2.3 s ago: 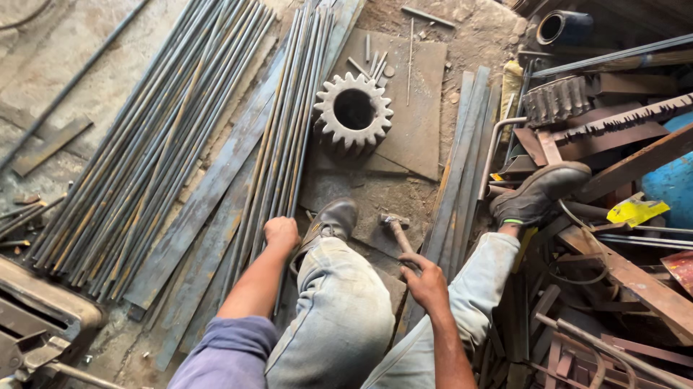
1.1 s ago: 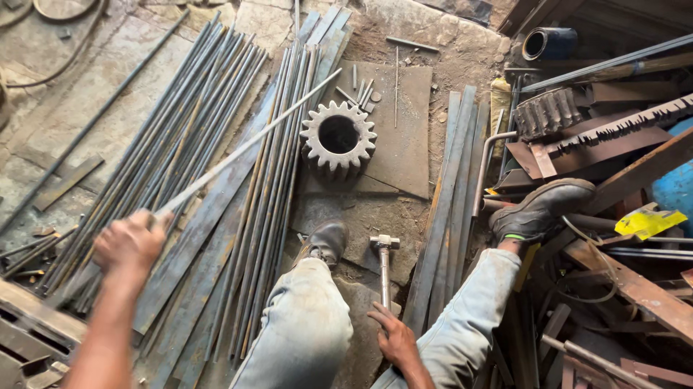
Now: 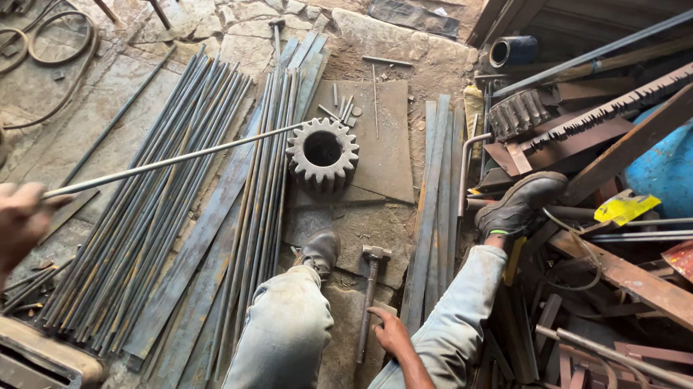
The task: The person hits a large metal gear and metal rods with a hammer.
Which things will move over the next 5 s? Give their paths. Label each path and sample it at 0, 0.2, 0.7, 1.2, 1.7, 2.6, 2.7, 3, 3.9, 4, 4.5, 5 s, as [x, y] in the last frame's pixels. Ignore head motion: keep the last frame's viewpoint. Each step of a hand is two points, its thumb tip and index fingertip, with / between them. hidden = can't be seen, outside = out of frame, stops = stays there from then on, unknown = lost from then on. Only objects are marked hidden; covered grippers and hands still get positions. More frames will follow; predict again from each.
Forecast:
long thin metal rod: [168, 162] [180, 170] [238, 204] [314, 142] [338, 87] [327, 123] [330, 114] [342, 108] [342, 118] [352, 103] [361, 73] [329, 126]
left hand: [99, 198]/[73, 209] [94, 211]/[67, 222] [210, 241]/[196, 246] [273, 196]/[272, 203] [316, 148]/[316, 149] [298, 198]/[294, 202] [305, 181]/[301, 184] [336, 155]/[342, 157] [333, 160]/[344, 162] [343, 143]/[359, 139] [371, 105]/[388, 123] [317, 211]/[314, 229]
right hand: [374, 327]/[371, 309] [375, 325]/[372, 306] [376, 325]/[372, 307] [373, 323]/[370, 305] [374, 326]/[373, 311] [376, 330]/[375, 316] [375, 332]/[373, 319] [374, 334]/[372, 320] [368, 335]/[367, 320] [365, 342]/[363, 327] [357, 321]/[358, 325] [377, 304]/[361, 320]

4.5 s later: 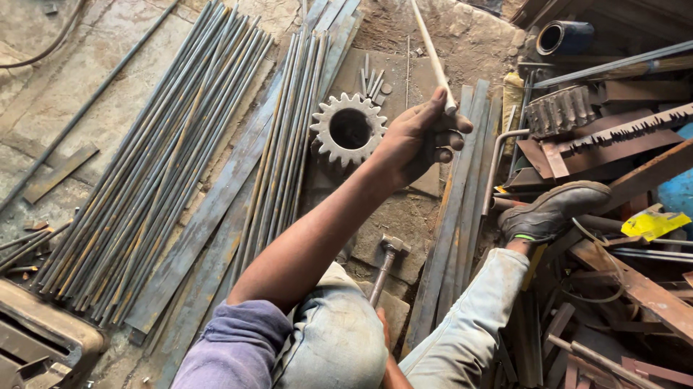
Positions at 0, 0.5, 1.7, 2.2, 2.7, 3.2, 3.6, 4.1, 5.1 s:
long thin metal rod: [431, 52] [371, 106] [356, 93] [351, 100] [390, 62] [388, 87] [355, 96] [337, 132] [333, 157]
hammer: [382, 278] [389, 279] [402, 100] [367, 188] [373, 205] [375, 217] [403, 170] [365, 145] [369, 190]
left hand: [436, 90]/[451, 112] [348, 197]/[343, 216] [324, 177]/[324, 194] [320, 196]/[324, 211] [394, 109]/[419, 125] [379, 116]/[409, 123] [314, 192]/[316, 202] [285, 243]/[284, 242] [318, 195]/[330, 207]
right hand: [368, 307]/[368, 311] [390, 292]/[372, 306] [397, 154]/[389, 157] [373, 217]/[380, 220] [374, 220]/[380, 220] [377, 237]/[374, 255] [403, 216]/[394, 235] [371, 176]/[376, 191] [376, 217]/[379, 231]

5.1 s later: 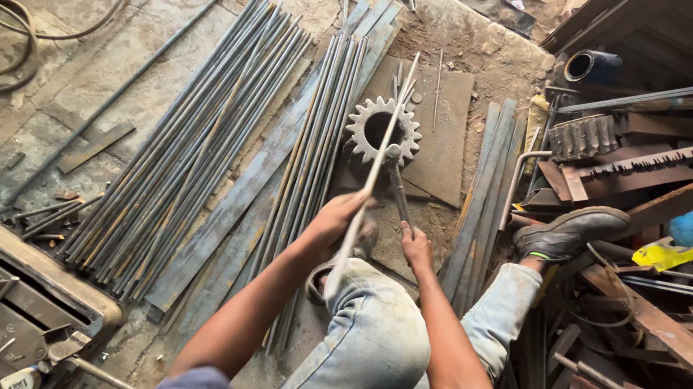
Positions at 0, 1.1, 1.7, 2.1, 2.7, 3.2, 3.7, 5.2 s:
long thin metal rod: [379, 160] [381, 149] [388, 94] [366, 137] [346, 181] [339, 196] [246, 70] [385, 175]
hammer: [400, 194] [399, 193] [423, 119] [423, 92] [444, 80] [424, 149] [423, 256] [424, 267]
left hand: [362, 196]/[371, 209] [393, 130]/[400, 144] [339, 170]/[340, 183] [323, 207]/[325, 219] [283, 280]/[284, 295] [270, 302]/[269, 323] [266, 164]/[266, 154] [365, 213]/[373, 224]
right hand: [404, 222]/[406, 237] [405, 224]/[403, 243] [419, 167]/[410, 177] [421, 145]/[413, 160] [440, 138]/[428, 147] [420, 179]/[420, 192] [424, 281]/[434, 280] [422, 294]/[425, 298]

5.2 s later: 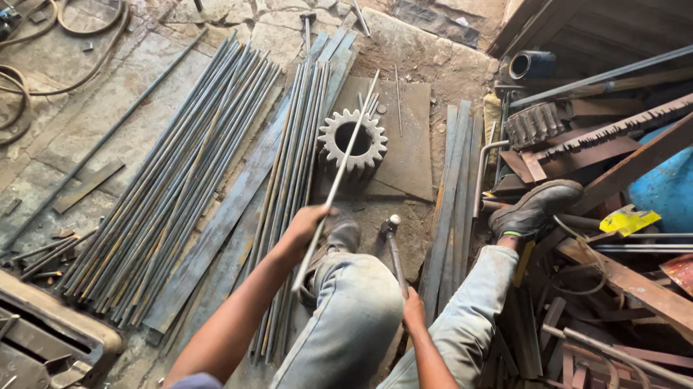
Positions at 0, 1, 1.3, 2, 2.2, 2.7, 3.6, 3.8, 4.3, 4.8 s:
long thin metal rod: [342, 170] [403, 133] [360, 155] [370, 130] [367, 136] [360, 139] [318, 176] [320, 171] [343, 115] [357, 98]
hammer: [396, 259] [393, 255] [392, 253] [395, 144] [379, 163] [392, 154] [406, 263] [408, 260] [406, 229] [413, 214]
left hand: [327, 206]/[337, 216] [399, 160]/[420, 185] [340, 209]/[356, 220] [321, 221]/[322, 232] [319, 224]/[320, 234] [301, 254]/[303, 262] [270, 275]/[265, 274] [268, 277]/[259, 271] [293, 217]/[288, 223] [303, 196]/[299, 199]
right hand: [397, 285]/[402, 289] [380, 302]/[384, 313] [384, 303]/[385, 318] [394, 191]/[388, 195] [384, 189]/[384, 208] [396, 192]/[392, 208] [404, 278]/[408, 259] [407, 274]/[409, 260] [411, 226]/[415, 217] [418, 208]/[416, 204]

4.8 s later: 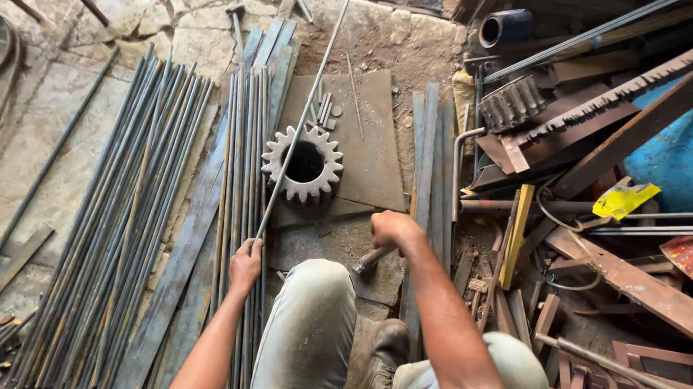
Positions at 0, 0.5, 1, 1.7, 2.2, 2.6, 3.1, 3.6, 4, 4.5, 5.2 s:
long thin metal rod: [302, 122] [295, 134] [295, 134] [295, 134] [297, 134] [356, 121] [381, 101] [377, 99] [330, 149] [324, 162] [300, 203]
hammer: [376, 254] [396, 244] [393, 264] [374, 265] [389, 283] [388, 271] [392, 277] [390, 276] [395, 308] [373, 257] [349, 206]
left hand: [259, 241]/[257, 242] [200, 304]/[209, 301] [206, 330]/[216, 343] [217, 258]/[214, 259] [263, 238]/[263, 242] [334, 203]/[361, 203] [365, 150]/[402, 163] [349, 148]/[387, 184] [319, 207]/[321, 219] [281, 283]/[281, 287] [255, 334]/[256, 334]
right hand: [380, 248]/[378, 241] [409, 239]/[411, 235] [421, 276]/[413, 265] [367, 272]/[380, 260] [386, 282]/[402, 269] [399, 269]/[406, 264] [398, 263]/[406, 257] [397, 261]/[405, 260] [386, 319]/[388, 295] [371, 311]/[379, 282] [357, 245]/[362, 240]

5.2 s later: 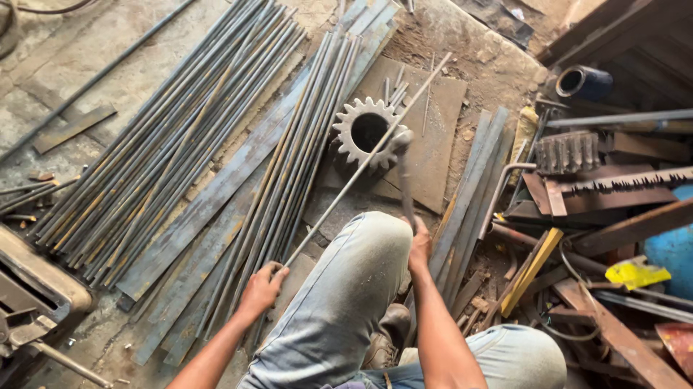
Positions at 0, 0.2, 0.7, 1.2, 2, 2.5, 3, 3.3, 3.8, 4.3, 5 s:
long thin metal rod: [363, 166] [350, 191] [460, 170] [460, 165] [310, 205] [284, 236] [262, 248] [258, 250] [326, 190] [381, 137] [443, 116]
hammer: [406, 184] [402, 195] [406, 185] [403, 173] [465, 147] [440, 137] [440, 125] [463, 102] [412, 178] [442, 226] [441, 224]
left hand: [288, 268]/[284, 270] [301, 258]/[303, 271] [458, 183]/[478, 201] [453, 167]/[474, 187] [276, 239]/[273, 238] [241, 279]/[237, 276] [218, 290]/[213, 289] [210, 293]/[209, 304] [268, 259]/[264, 265] [298, 216]/[291, 212] [363, 185]/[358, 179]
right hand: [403, 220]/[406, 219] [400, 234]/[402, 229] [408, 237]/[414, 230] [404, 239]/[409, 229] [449, 197]/[440, 191] [436, 185]/[429, 188] [441, 174]/[432, 178] [444, 160]/[435, 159] [414, 212]/[415, 218] [438, 248]/[432, 258] [438, 242]/[432, 250]

